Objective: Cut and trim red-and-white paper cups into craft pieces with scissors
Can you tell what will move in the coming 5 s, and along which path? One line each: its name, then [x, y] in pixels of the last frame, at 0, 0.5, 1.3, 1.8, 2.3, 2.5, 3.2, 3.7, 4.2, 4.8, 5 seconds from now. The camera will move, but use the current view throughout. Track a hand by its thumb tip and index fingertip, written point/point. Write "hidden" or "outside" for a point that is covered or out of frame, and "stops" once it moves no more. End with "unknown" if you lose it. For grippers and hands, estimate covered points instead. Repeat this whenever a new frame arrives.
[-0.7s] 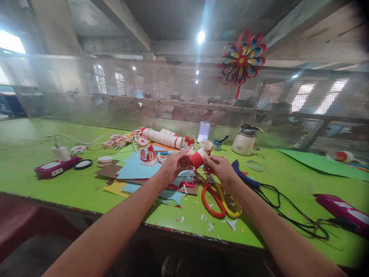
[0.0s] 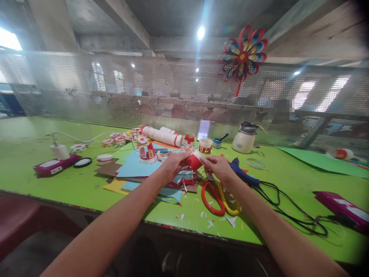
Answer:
red-and-white paper cup section: [194, 160] [194, 160] [193, 159] [195, 160] [195, 158] [194, 158] [191, 154] [191, 156] [191, 156] [183, 151] [183, 152]
left hand: [192, 152]/[196, 157] [193, 158]/[191, 157] [186, 149]/[188, 151] [196, 160]/[196, 157] [198, 159]/[200, 160] [197, 159]/[198, 160] [192, 154]/[193, 159] [194, 156]/[194, 161] [193, 157]/[194, 160] [184, 148]/[185, 151] [182, 148]/[183, 152]
right hand: [200, 159]/[198, 162] [199, 160]/[198, 161] [200, 160]/[199, 160] [201, 159]/[199, 158] [201, 156]/[200, 155] [200, 157]/[200, 155] [215, 144]/[216, 142] [209, 147]/[210, 145] [212, 146]/[214, 143] [209, 165]/[210, 163] [215, 197]/[214, 191]

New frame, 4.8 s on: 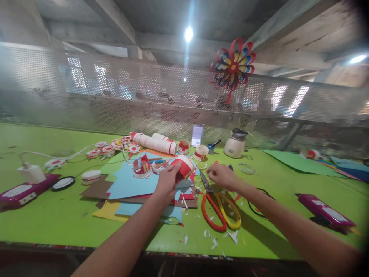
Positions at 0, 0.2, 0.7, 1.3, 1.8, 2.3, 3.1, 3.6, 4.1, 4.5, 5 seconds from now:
scissors with red and yellow handles: [216, 203] [214, 203] [217, 200] [222, 190] [225, 179] [237, 177] [229, 180] [232, 178] [235, 177] [233, 179] [232, 179]
red-and-white paper cup with gold print: [201, 152] [201, 152] [201, 152] [201, 152] [201, 152] [201, 150] [200, 147] [199, 145] [201, 149] [203, 152] [203, 152]
left hand: [183, 163]/[184, 166] [181, 162]/[181, 166] [177, 162]/[176, 164] [180, 169]/[178, 173] [198, 148]/[193, 145] unknown
right hand: [207, 176]/[207, 173] [216, 212]/[213, 204] [217, 201]/[215, 193] [215, 194]/[215, 188] [218, 174]/[216, 176] [229, 178]/[229, 174] [221, 182]/[225, 180] [224, 180]/[227, 179] [226, 180]/[230, 179] [224, 180]/[228, 180] [223, 182]/[226, 181]

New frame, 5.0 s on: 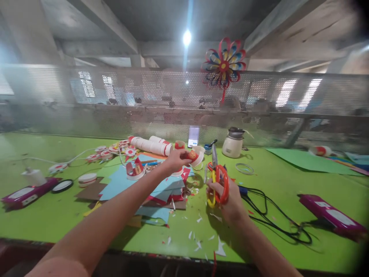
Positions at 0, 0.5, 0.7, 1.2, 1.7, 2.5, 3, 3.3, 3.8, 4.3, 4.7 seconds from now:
scissors with red and yellow handles: [217, 179] [211, 184] [211, 184] [206, 196] [210, 193] [209, 191] [199, 195] [195, 199] [198, 196] stops
red-and-white paper cup piece with gold emblem: [196, 157] [182, 160] [179, 160] [171, 157] [183, 159] [188, 161] [163, 154] [159, 148] [166, 152] stops
left hand: [192, 162]/[194, 158] [180, 159]/[181, 159] [177, 159]/[178, 158] [172, 158]/[169, 158] [180, 172]/[176, 169] [181, 174]/[179, 173] [162, 154]/[161, 156] [159, 152]/[157, 153] [164, 155]/[165, 156] stops
right hand: [208, 182]/[211, 182] [203, 190]/[204, 183] [204, 192]/[204, 184] [197, 188]/[199, 185] [199, 186]/[203, 180] [196, 190]/[202, 182] [191, 193]/[192, 190] [187, 201]/[190, 194] [191, 195]/[189, 193] stops

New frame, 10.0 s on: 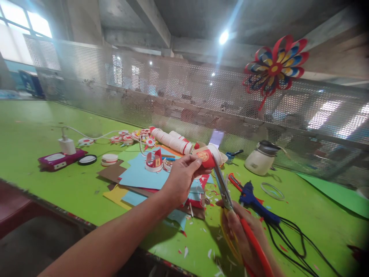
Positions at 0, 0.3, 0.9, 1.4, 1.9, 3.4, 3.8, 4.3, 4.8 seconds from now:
red-and-white paper cup piece with gold emblem: [206, 157] [207, 157] [204, 157] [204, 157] [204, 158] [207, 162] [208, 163] [207, 167] [203, 161]
left hand: [205, 160]/[201, 162] [205, 161]/[202, 163] [203, 156]/[201, 161] [203, 157]/[200, 161] [203, 157]/[201, 161] [206, 162]/[201, 167] [208, 163]/[203, 169] [208, 164]/[204, 169] [206, 161]/[204, 161]
right hand: [225, 212]/[216, 205] [226, 212]/[217, 205] [224, 212]/[215, 207] [226, 214]/[217, 215] [228, 214]/[217, 211] [227, 211]/[219, 214] [227, 208]/[217, 211] [227, 208]/[218, 211] [227, 210]/[216, 207]

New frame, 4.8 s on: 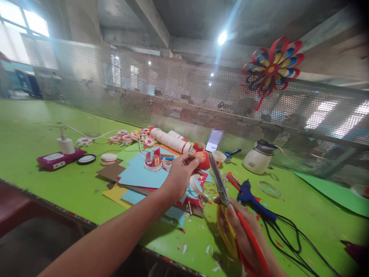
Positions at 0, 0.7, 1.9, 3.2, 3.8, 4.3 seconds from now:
red-and-white paper cup piece with gold emblem: [202, 159] [201, 155] [207, 160] stops
left hand: [204, 159]/[202, 160] [200, 155]/[199, 156] [204, 165]/[209, 153] [208, 164]/[205, 167] stops
right hand: [224, 206]/[214, 204] [225, 213]/[214, 201] [225, 214]/[212, 205] [224, 210]/[213, 202] [230, 208]/[214, 204] [230, 209]/[214, 205]

